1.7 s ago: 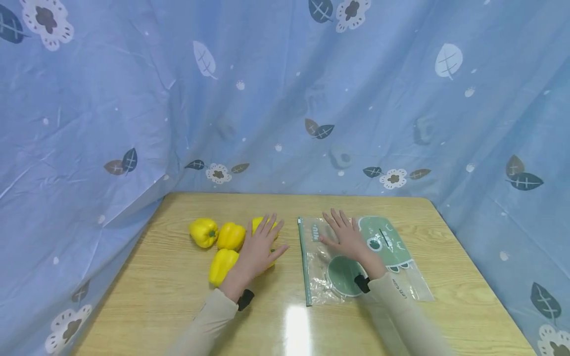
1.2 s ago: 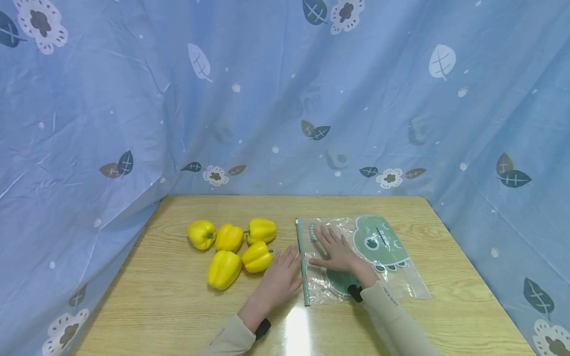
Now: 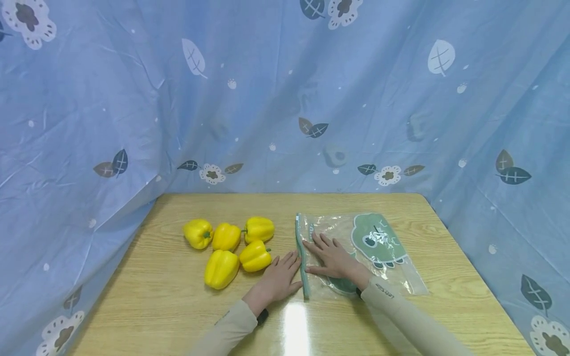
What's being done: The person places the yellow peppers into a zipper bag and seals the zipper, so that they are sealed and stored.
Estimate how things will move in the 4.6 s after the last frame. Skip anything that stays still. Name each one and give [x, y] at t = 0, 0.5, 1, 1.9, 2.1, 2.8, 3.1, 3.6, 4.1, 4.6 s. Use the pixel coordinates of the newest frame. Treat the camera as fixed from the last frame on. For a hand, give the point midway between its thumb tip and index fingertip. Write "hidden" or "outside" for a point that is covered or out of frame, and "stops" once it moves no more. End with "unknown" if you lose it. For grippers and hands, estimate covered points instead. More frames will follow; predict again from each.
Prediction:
left hand: [304, 272] [304, 272] [305, 272] [306, 268] [306, 268] [303, 263] [288, 251] [245, 234] [209, 231] [198, 234]
right hand: [306, 256] [306, 253] [308, 247] [314, 239] [315, 240] [319, 240] stops

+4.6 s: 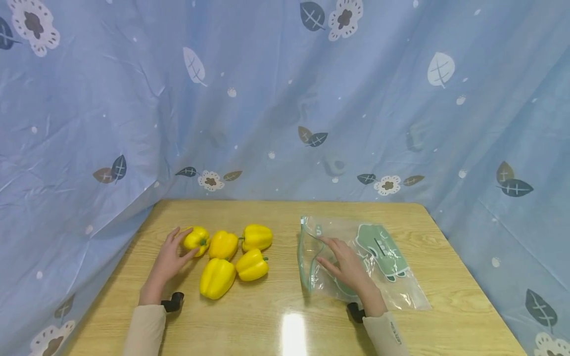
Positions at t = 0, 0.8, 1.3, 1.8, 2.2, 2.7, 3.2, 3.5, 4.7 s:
yellow bell pepper: [196, 241] [191, 237] [204, 230] [242, 235] [265, 240] [283, 248] [296, 260] [301, 265] [311, 269]
left hand: [195, 241] [189, 239] [203, 234] [242, 242] [264, 246] [283, 253] [297, 263] [302, 267] [308, 267]

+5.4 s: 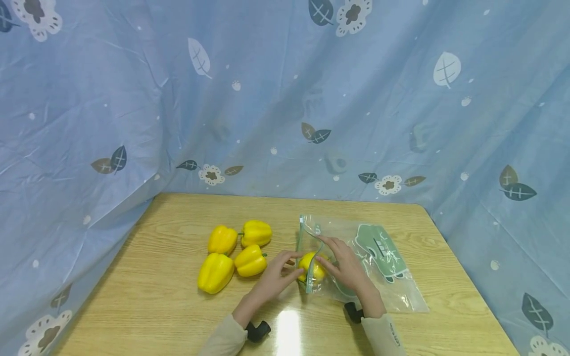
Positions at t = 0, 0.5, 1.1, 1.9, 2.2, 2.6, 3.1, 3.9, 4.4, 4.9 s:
yellow bell pepper: [312, 269] [322, 269] [327, 271] [333, 276] stops
yellow bell pepper: [216, 273] [216, 273] [216, 273] [216, 273] [216, 273] [216, 273] [217, 274] [216, 269] [238, 259] [263, 256]
left hand: [305, 265] [313, 269] [313, 267] [280, 264] [250, 262] [224, 268] [217, 278] [214, 271] [236, 261] [262, 258]

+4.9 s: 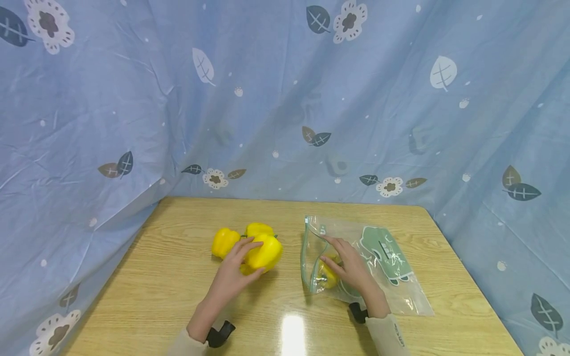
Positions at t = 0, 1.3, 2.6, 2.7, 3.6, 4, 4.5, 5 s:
yellow bell pepper: [263, 253] [301, 256] [315, 255] [315, 254] [323, 253] stops
left hand: [264, 259] [304, 260] [307, 258] [306, 259] [310, 259] [311, 259] [303, 261] [282, 256]

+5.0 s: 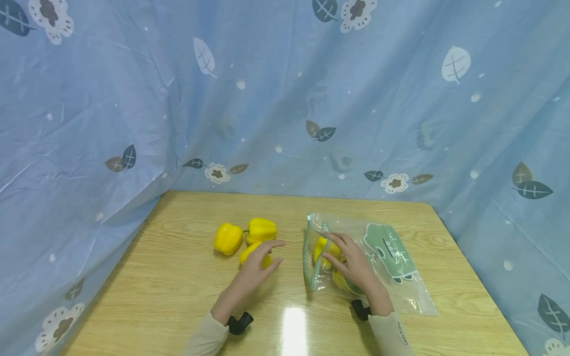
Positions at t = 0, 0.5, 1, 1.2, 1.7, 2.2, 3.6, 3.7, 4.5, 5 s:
yellow bell pepper: [254, 257] [254, 257] [256, 258] [256, 257] [261, 259] [278, 260] [306, 261] [307, 262] [313, 263] [312, 264]
left hand: [284, 253] [262, 255] [256, 261] [255, 261] [260, 262] [276, 262] [307, 263] [309, 263] [312, 264] [306, 263]

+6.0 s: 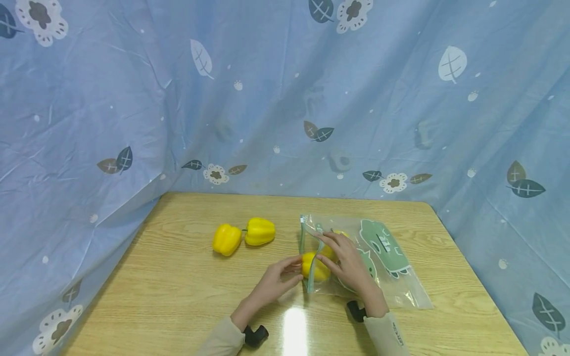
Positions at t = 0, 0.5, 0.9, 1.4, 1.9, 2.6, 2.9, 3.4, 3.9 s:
yellow bell pepper: [316, 267] [328, 273] stops
yellow bell pepper: [227, 239] [227, 239] [227, 239] [227, 239] [227, 239] [227, 239] [227, 239] [221, 235] [241, 233]
left hand: [304, 268] [313, 273] [310, 273] [275, 254] [241, 240] [227, 238] [226, 240] [221, 234] [242, 234]

